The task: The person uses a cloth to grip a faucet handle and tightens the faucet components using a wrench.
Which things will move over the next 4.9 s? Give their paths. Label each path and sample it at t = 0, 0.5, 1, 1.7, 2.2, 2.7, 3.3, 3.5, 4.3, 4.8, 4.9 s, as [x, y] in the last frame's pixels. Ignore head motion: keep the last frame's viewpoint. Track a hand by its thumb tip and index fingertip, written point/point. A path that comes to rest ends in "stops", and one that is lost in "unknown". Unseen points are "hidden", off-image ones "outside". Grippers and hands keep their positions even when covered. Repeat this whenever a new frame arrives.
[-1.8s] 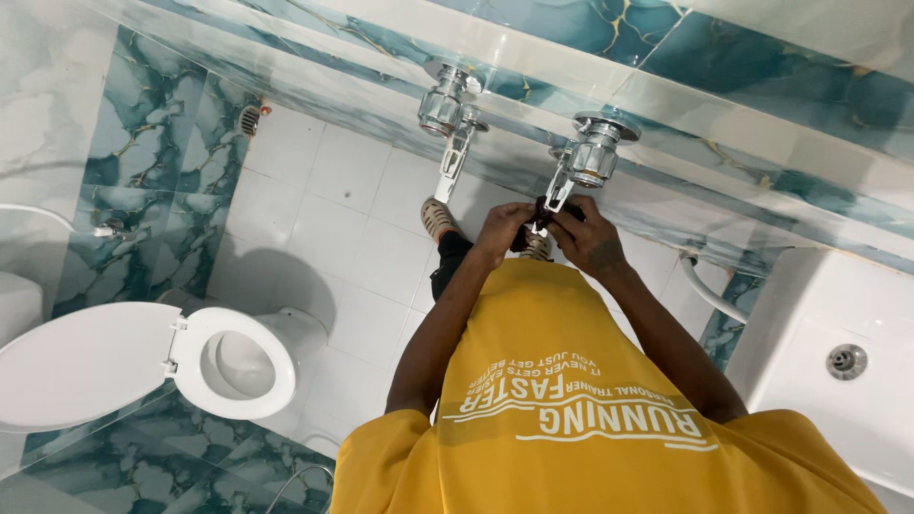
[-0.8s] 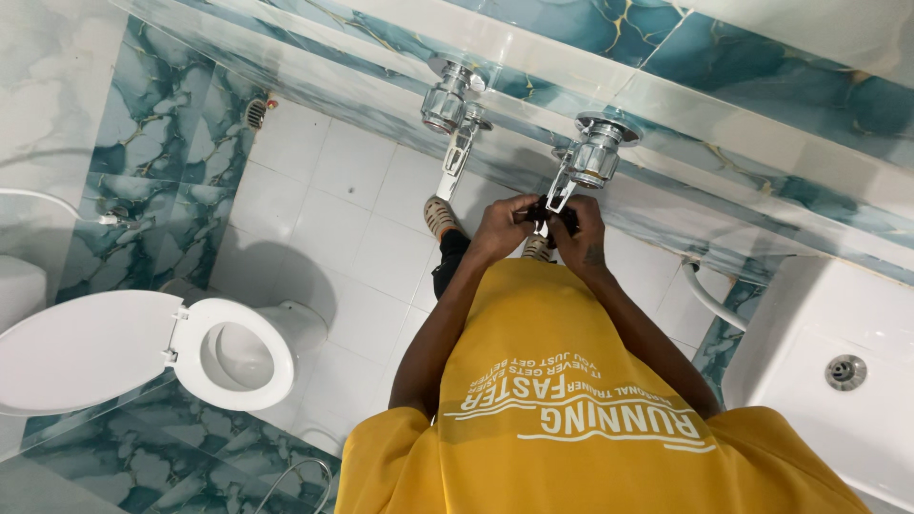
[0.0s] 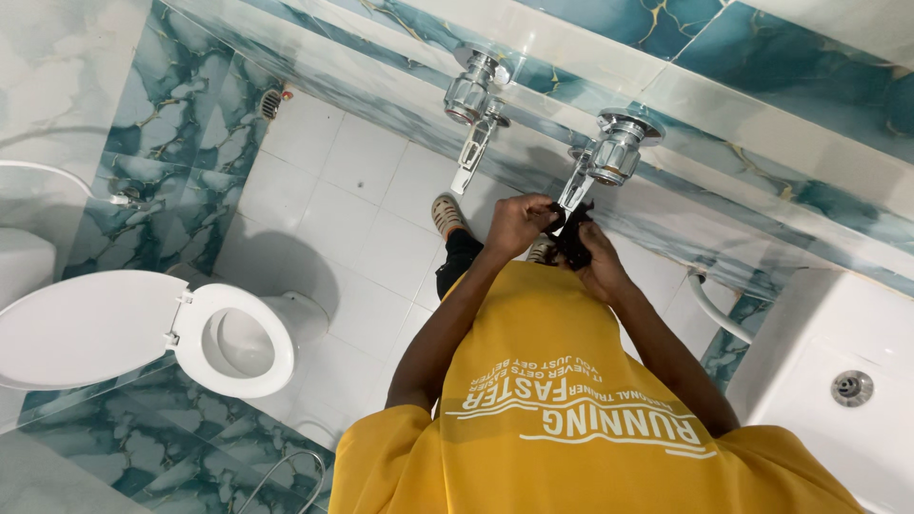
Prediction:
dark maroon patterned cloth: [570, 237] [561, 233] [561, 219] [556, 217] [552, 212] [551, 207] [553, 211] [547, 218] [568, 210] [557, 190] [565, 194]
left hand: [556, 216]/[555, 198] [555, 205]/[547, 203] [535, 209]/[546, 214] [541, 211]/[551, 208] [543, 215]/[552, 216] stops
right hand: [584, 228]/[573, 224] [564, 241]/[564, 223] [565, 211]/[570, 208] [554, 221]/[565, 207] [560, 219]/[564, 203] [566, 211]/[565, 198] [573, 212]/[569, 196] [565, 228]/[562, 208] [586, 187]/[582, 178] [603, 169]/[568, 167] [597, 171]/[571, 169]

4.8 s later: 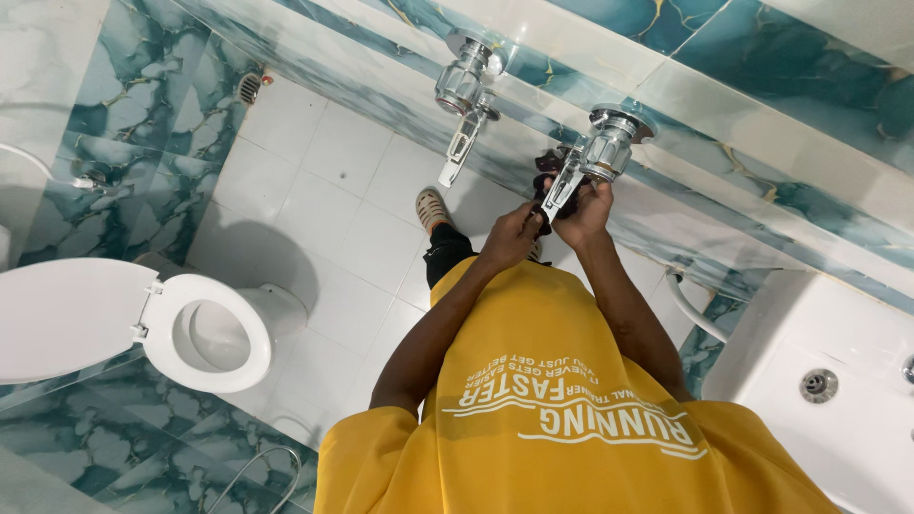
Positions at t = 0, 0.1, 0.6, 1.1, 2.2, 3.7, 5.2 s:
dark maroon patterned cloth: [554, 188] [562, 192] [566, 195] [564, 204] [573, 201] [583, 204] [568, 170]
left hand: [541, 217]/[546, 207] [544, 218]/[545, 213] [543, 219]/[545, 215] [543, 218]/[545, 212] [548, 216]/[547, 217] [572, 153]/[578, 150] [566, 173]/[572, 165]
right hand: [600, 170]/[566, 166] [594, 171]/[568, 168] [578, 185]/[575, 178] [584, 180]/[590, 169] [590, 180]/[587, 173] [583, 203]/[586, 183] [572, 186]/[574, 161]

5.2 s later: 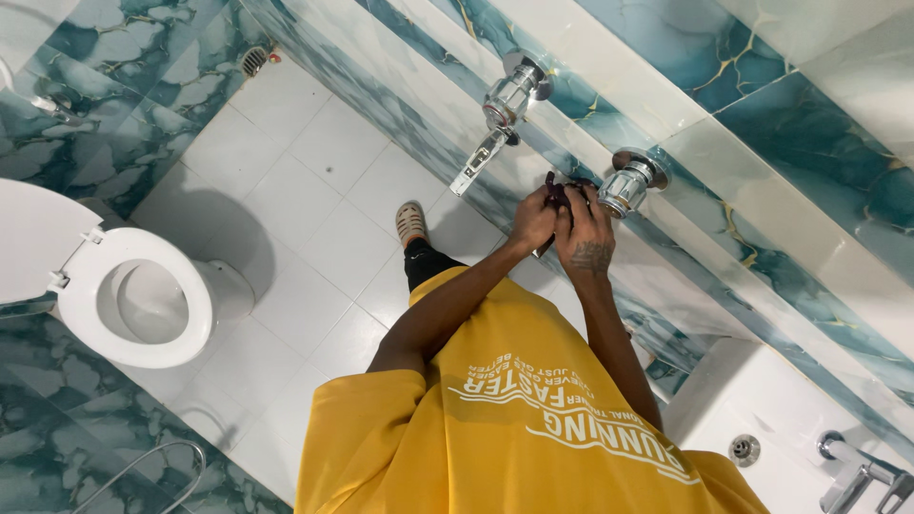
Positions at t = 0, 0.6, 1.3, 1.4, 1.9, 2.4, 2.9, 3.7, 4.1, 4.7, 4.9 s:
dark maroon patterned cloth: [560, 196] [566, 225] [579, 217] [578, 212] [580, 212] [577, 205] [563, 224] [560, 211] [560, 214] [571, 203] [563, 220]
left hand: [556, 200]/[561, 195] [570, 195]/[573, 198] [570, 211]/[568, 198] [572, 211]/[566, 183] [576, 215]/[573, 194] [574, 205]/[574, 200] [553, 237]/[564, 221] [547, 220]/[551, 220] [547, 215]/[549, 216] [555, 219]/[550, 200] [563, 214]/[569, 211]
right hand: [563, 208]/[569, 185] [570, 238]/[567, 215] [580, 229]/[603, 234] [587, 222]/[604, 229] [593, 233]/[599, 212] [576, 220]/[595, 196] [568, 233]/[577, 209] [572, 218]/[582, 197] [574, 214]/[587, 199] [582, 207]/[597, 192] [569, 230]/[581, 215]

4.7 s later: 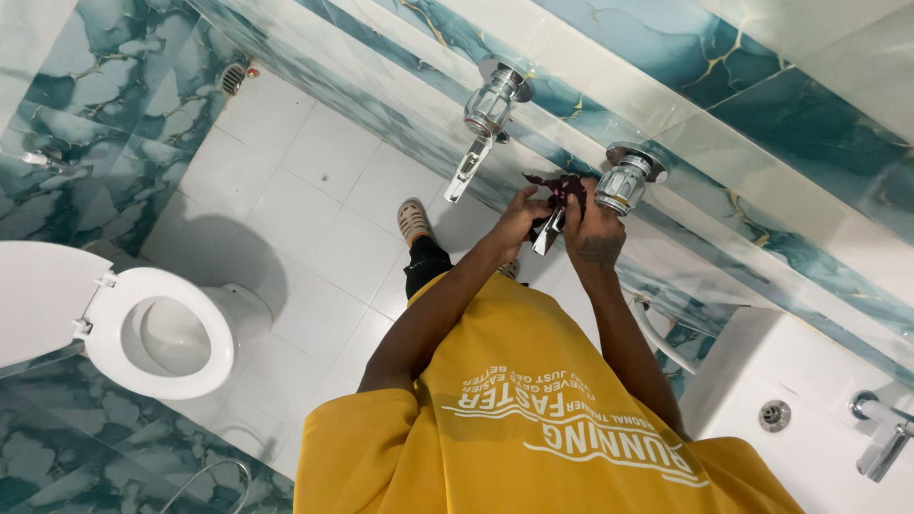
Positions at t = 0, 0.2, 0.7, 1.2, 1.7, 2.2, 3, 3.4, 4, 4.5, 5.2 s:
dark maroon patterned cloth: [560, 193] [554, 212] [575, 211] [590, 206] [607, 211] [584, 244] [570, 219] [552, 251] [514, 235] [502, 201] [463, 138]
left hand: [546, 209]/[539, 190] [553, 204]/[560, 199] [552, 205]/[558, 195] [579, 211]/[581, 195] [586, 206]/[585, 194] [577, 221]/[576, 203] [556, 223]/[560, 219] [527, 225]/[533, 226] [486, 228]/[497, 216] [481, 216]/[479, 185] [434, 155]/[433, 140]
right hand: [571, 197]/[584, 180] [560, 223]/[571, 206] [573, 229]/[579, 216] [584, 215]/[566, 202] [607, 221]/[615, 201] [584, 251]/[589, 240] [586, 222]/[592, 197] [562, 254]/[556, 237] [538, 240]/[526, 219] [511, 223]/[517, 182] [463, 161]/[493, 114]

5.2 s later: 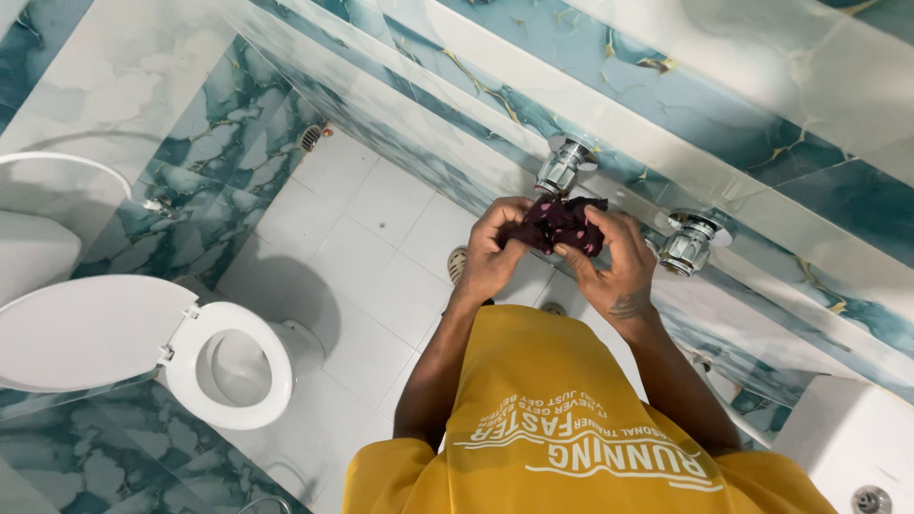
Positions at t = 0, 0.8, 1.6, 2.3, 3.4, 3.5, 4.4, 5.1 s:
dark maroon patterned cloth: [557, 226] [569, 202] [589, 214] [580, 226] [574, 226] [573, 225] [569, 227] [569, 219]
left hand: [526, 237]/[527, 225] [540, 216]/[548, 193] [549, 226]/[582, 192] [570, 243]/[559, 187] [572, 239]/[560, 186] [571, 239]/[563, 186] [566, 241]/[556, 182] [560, 242]/[557, 181]
right hand: [557, 247]/[589, 210] [586, 212]/[621, 200] [592, 230]/[603, 219] [590, 254]/[604, 221] [561, 238]/[585, 220] [564, 239]/[587, 221] [575, 246]/[590, 214] [569, 246]/[591, 213]

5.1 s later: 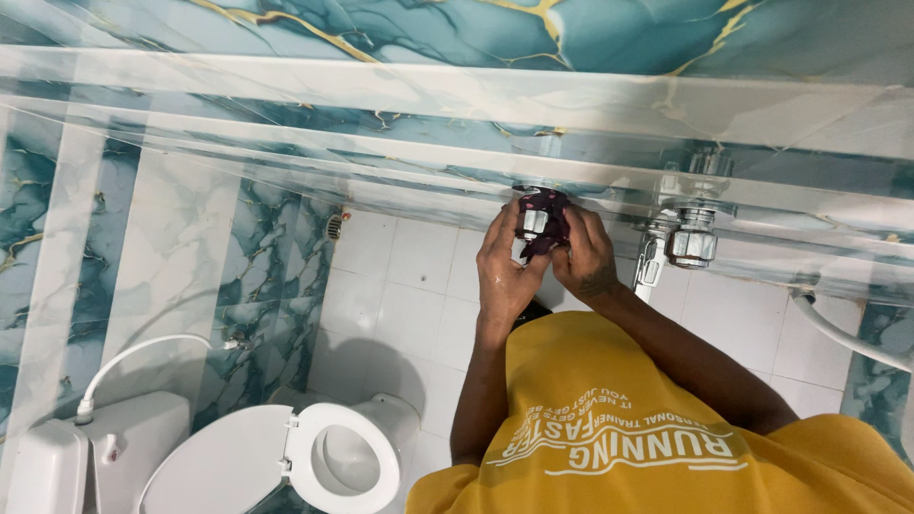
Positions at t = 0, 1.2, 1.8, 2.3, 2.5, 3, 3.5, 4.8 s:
dark maroon patterned cloth: [547, 221] [545, 208] [534, 208] [559, 227] [559, 233] [550, 252] [527, 260] [562, 217]
left hand: [546, 249]/[515, 197] [549, 244]/[530, 198] [541, 228]/[529, 197] [550, 236]/[545, 205] [573, 262]/[542, 218] [547, 266]/[522, 221] [501, 278]/[477, 217] [553, 222]/[537, 206]
right hand: [563, 242]/[566, 205] [569, 223]/[561, 200] [552, 231]/[547, 202] [576, 251]/[574, 212] [571, 252]/[583, 224] [536, 269]/[554, 209] [555, 262]/[552, 228] [574, 243]/[571, 231]

